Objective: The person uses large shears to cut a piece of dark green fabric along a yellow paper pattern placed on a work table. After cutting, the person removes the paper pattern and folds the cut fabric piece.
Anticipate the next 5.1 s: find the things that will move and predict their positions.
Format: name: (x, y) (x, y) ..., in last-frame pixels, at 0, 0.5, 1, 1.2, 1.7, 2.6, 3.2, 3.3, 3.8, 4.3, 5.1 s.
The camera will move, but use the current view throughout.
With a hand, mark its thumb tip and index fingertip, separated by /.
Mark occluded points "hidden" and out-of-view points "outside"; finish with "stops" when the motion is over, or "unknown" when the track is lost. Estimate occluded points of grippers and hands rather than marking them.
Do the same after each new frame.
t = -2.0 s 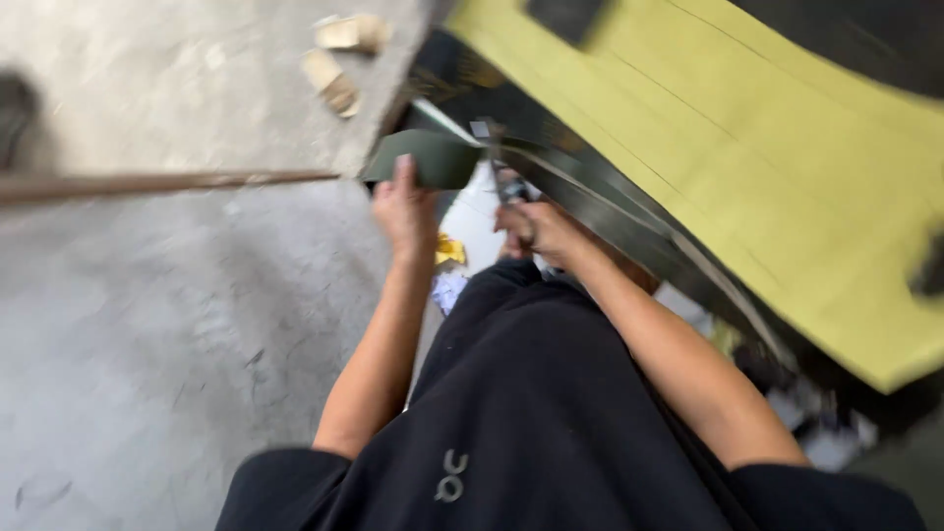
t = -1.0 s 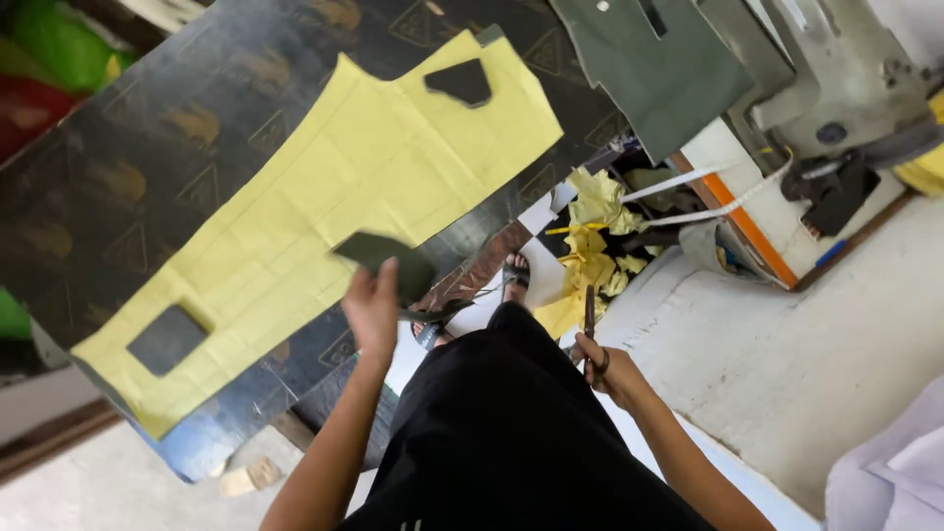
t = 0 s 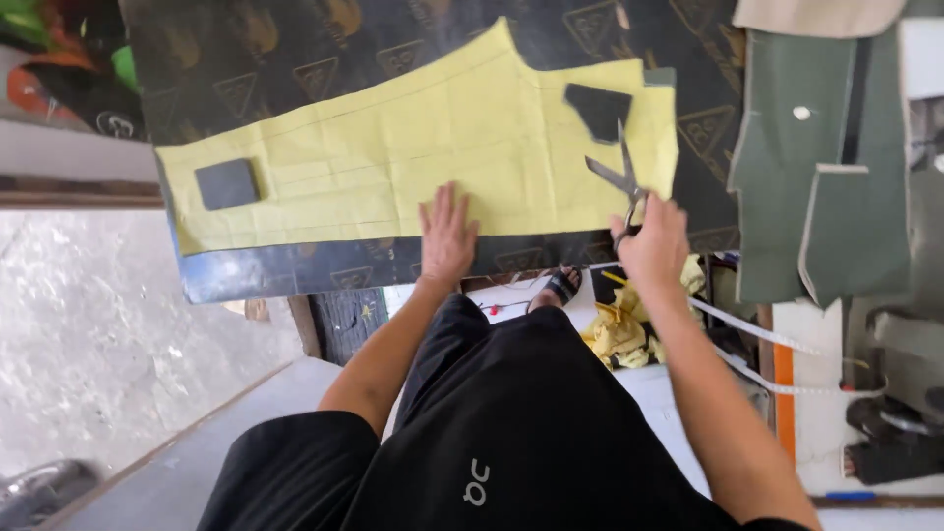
large metal shears: (628, 186) (629, 162) (630, 139) (633, 133) (645, 140) (186, 296) (177, 287) (180, 287) (166, 273) (162, 258) (170, 242)
yellow paper pattern: (443, 162) (438, 167) (420, 165) (408, 152) (407, 158) (276, 177) stops
narrow green fabric strip: hidden hidden (166, 179) (174, 177) (160, 188) (142, 205) (160, 202) stops
left hand: (477, 220)/(467, 192) (214, 216)/(188, 215) (183, 205)/(179, 208) (190, 208)/(192, 213) (178, 216)/(168, 216) (141, 251)/(168, 266) (166, 254)/(178, 259) (168, 255)/(179, 260) (170, 251)/(182, 256) (160, 235)/(170, 242) (155, 210)/(172, 218)

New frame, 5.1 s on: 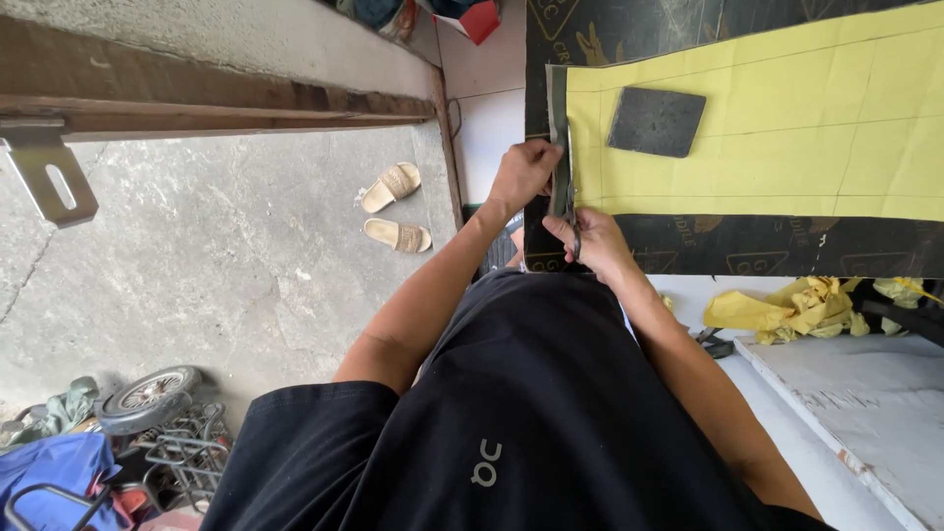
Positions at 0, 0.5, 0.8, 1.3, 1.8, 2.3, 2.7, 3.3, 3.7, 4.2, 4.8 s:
large metal shears: (572, 199) (571, 180) (571, 195) (570, 189) (573, 159) (571, 149) (568, 177) (758, 381) (877, 400) outside outside
narrow green fabric strip: (558, 140) (558, 136) (558, 141) (558, 138) (557, 125) (554, 135) (532, 151) (445, 244) (586, 269) hidden hidden
square dark weight: (656, 122) (656, 122) (656, 122) (656, 122) (656, 122) (656, 122) (656, 122) (656, 122) (656, 122) (668, 121) outside
left hand: (556, 152)/(559, 163) (557, 137)/(562, 150) (554, 115)/(558, 127) (554, 117)/(559, 130) (554, 111)/(561, 126) (554, 114)/(560, 126) (527, 119)/(534, 126) (452, 253)/(461, 255) (602, 280)/(581, 269) (746, 149)/(689, 122) outside
right hand: (540, 219)/(557, 235) (542, 197)/(553, 212) (545, 211)/(553, 221) (542, 202)/(556, 215) (540, 176)/(557, 198) (536, 160)/(558, 186) (536, 175)/(562, 202) (731, 386)/(734, 397) (849, 399)/(843, 400) outside outside

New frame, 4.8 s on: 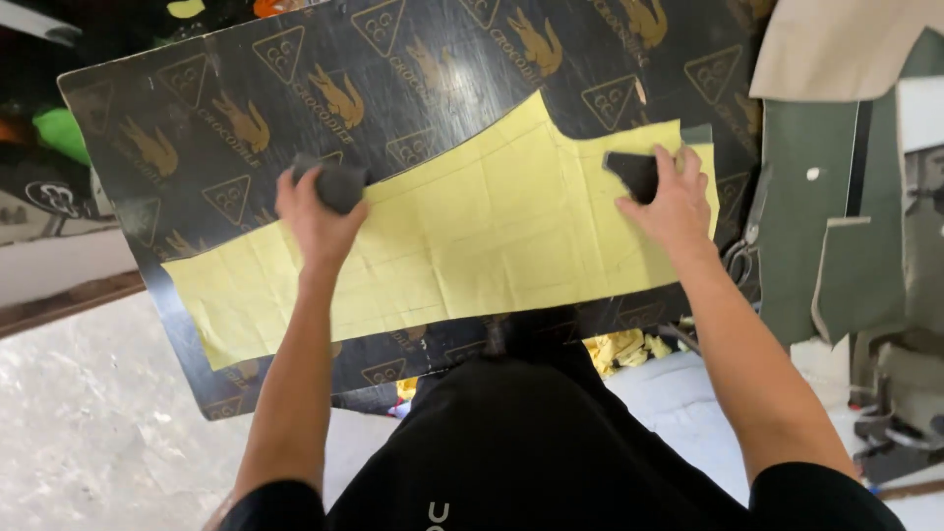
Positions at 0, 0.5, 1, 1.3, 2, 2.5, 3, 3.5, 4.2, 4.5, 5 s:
yellow paper pattern: (472, 236) (472, 236) (472, 236) (472, 236) (461, 219) (446, 231) (473, 230) (509, 219) (589, 185) (582, 189) (591, 129)
square dark weight: (333, 183) (396, 105) stops
irregular dark weight: (633, 173) (634, 77) (654, 69) stops
left hand: (361, 204)/(320, 171) (462, 217)/(427, 202) (375, 314)/(349, 330) (272, 326)/(247, 355) (206, 362)/(199, 343) (319, 285)/(295, 277) (642, 296)/(642, 267) (425, 273)/(374, 267) (665, 214)/(647, 199) (570, 216)/(526, 211) (588, 239)/(579, 220)
right hand: (622, 198)/(658, 154) (642, 102)/(660, 56) (566, 266)/(572, 219) (575, 305)/(591, 261) (568, 308)/(579, 268) (529, 304)/(530, 272) (609, 229)/(606, 229) (625, 223)/(648, 196) (683, 197)/(636, 195) (669, 203)/(671, 198) (697, 176)/(684, 137)

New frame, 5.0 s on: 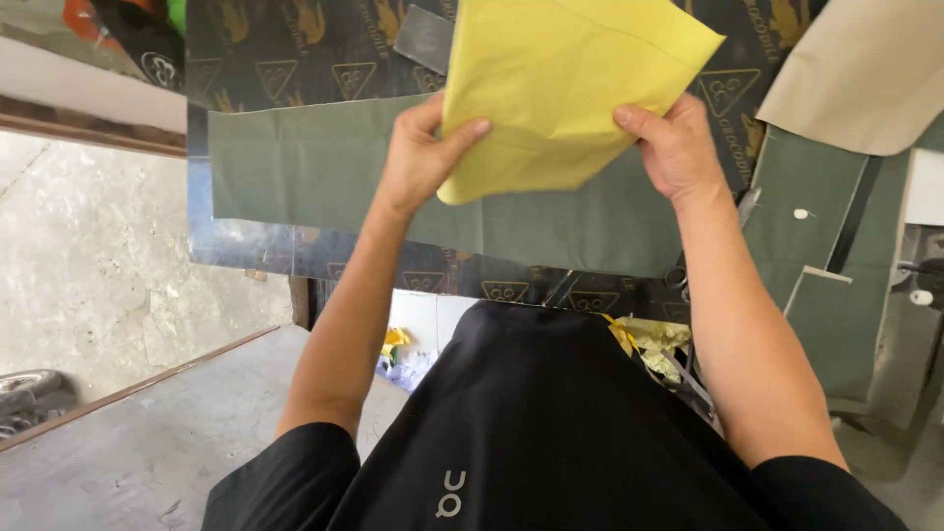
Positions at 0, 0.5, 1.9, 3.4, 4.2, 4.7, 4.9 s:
yellow paper pattern: (568, 89) (509, 219) (500, 269) (802, 145) stops
left hand: (493, 130)/(491, 113) (443, 252)/(441, 254) (504, 266)/(510, 233) (672, 259)/(689, 218) (618, 276)/(621, 242) (592, 260)/(592, 224) (559, 223)/(549, 188)
right hand: (615, 117)/(617, 83) (551, 255)/(564, 254) (520, 269)/(528, 276) (763, 278)/(785, 265) (763, 194)/(797, 162) (782, 216)/(803, 218) (782, 213)/(799, 218)

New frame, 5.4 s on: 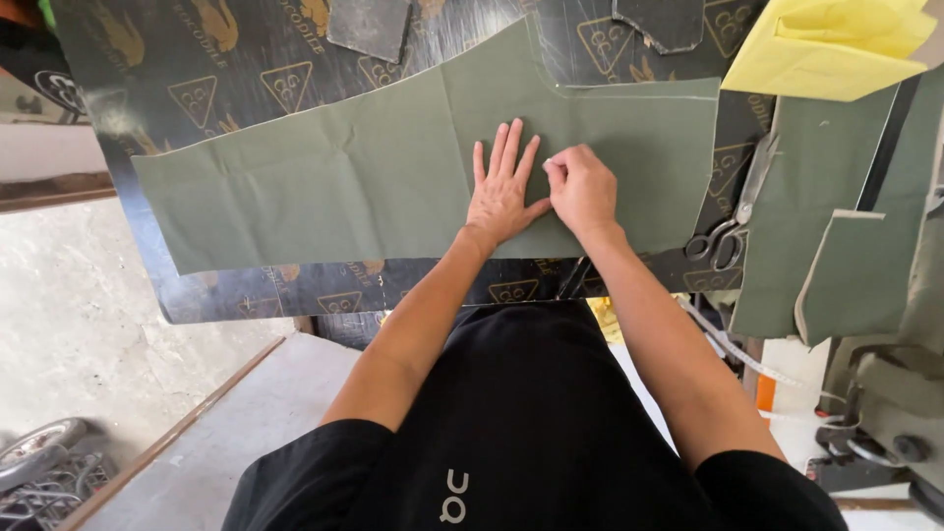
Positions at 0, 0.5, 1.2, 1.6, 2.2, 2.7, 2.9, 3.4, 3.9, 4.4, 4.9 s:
green fabric trouser panel: (443, 170) (443, 170) (443, 170) (441, 175) (444, 182) (454, 180) (454, 182) (457, 183) (456, 179) (388, 167) (367, 184)
beige fabric trouser panel: hidden hidden hidden hidden hidden hidden hidden hidden hidden (655, 179) (627, 168)
small white tailor's chalk: (550, 162) (571, 180) (683, 187) hidden hidden hidden hidden hidden hidden (696, 199) (566, 171)
left hand: (554, 204)/(537, 138) (556, 202)/(535, 134) (646, 196)/(641, 176) (697, 164)/(682, 169) (701, 173)/(688, 183) (706, 170)/(694, 177) (704, 170)/(693, 178) (703, 169)/(693, 178) (696, 175)/(690, 175) (411, 188)/(406, 182) (568, 218)/(563, 147)
right hand: (550, 161)/(561, 164) (571, 173)/(579, 180) (680, 182)/(687, 185) (688, 209)/(698, 211) (698, 183)/(686, 172) (706, 180)/(699, 169) (703, 181)/(696, 171) (703, 180)/(694, 173) (701, 182)/(693, 174) (695, 201)/(696, 190) (568, 169)/(572, 169)

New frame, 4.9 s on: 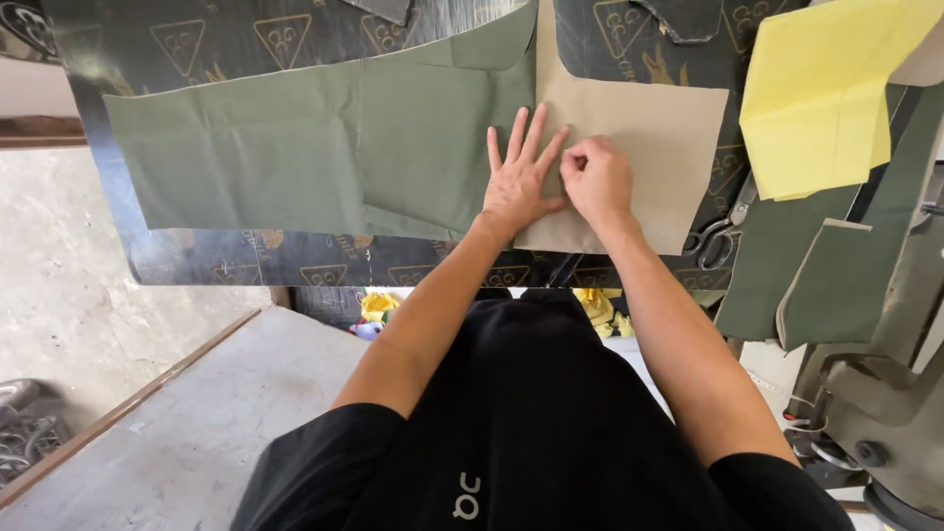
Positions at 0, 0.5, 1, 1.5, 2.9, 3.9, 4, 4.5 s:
green fabric trouser panel: (361, 150) (355, 151) (355, 151) (376, 153) (418, 164) (428, 168) (343, 121) outside
small white tailor's chalk: (568, 156) (579, 171) (715, 138) (753, 149) stops
left hand: (566, 204)/(568, 130) (567, 204)/(568, 127) (475, 171)/(441, 123) (517, 176)/(498, 168) (417, 250)/(443, 206) (393, 159)/(395, 144) (266, 114)/(280, 97) (169, 55)/(86, 8)
right hand: (571, 154)/(575, 154) (578, 169)/(584, 173) (713, 140)/(720, 142) (677, 175)/(659, 173) (576, 233)/(577, 218) (406, 271)/(404, 235) (432, 265)/(431, 231) (588, 209)/(618, 176)

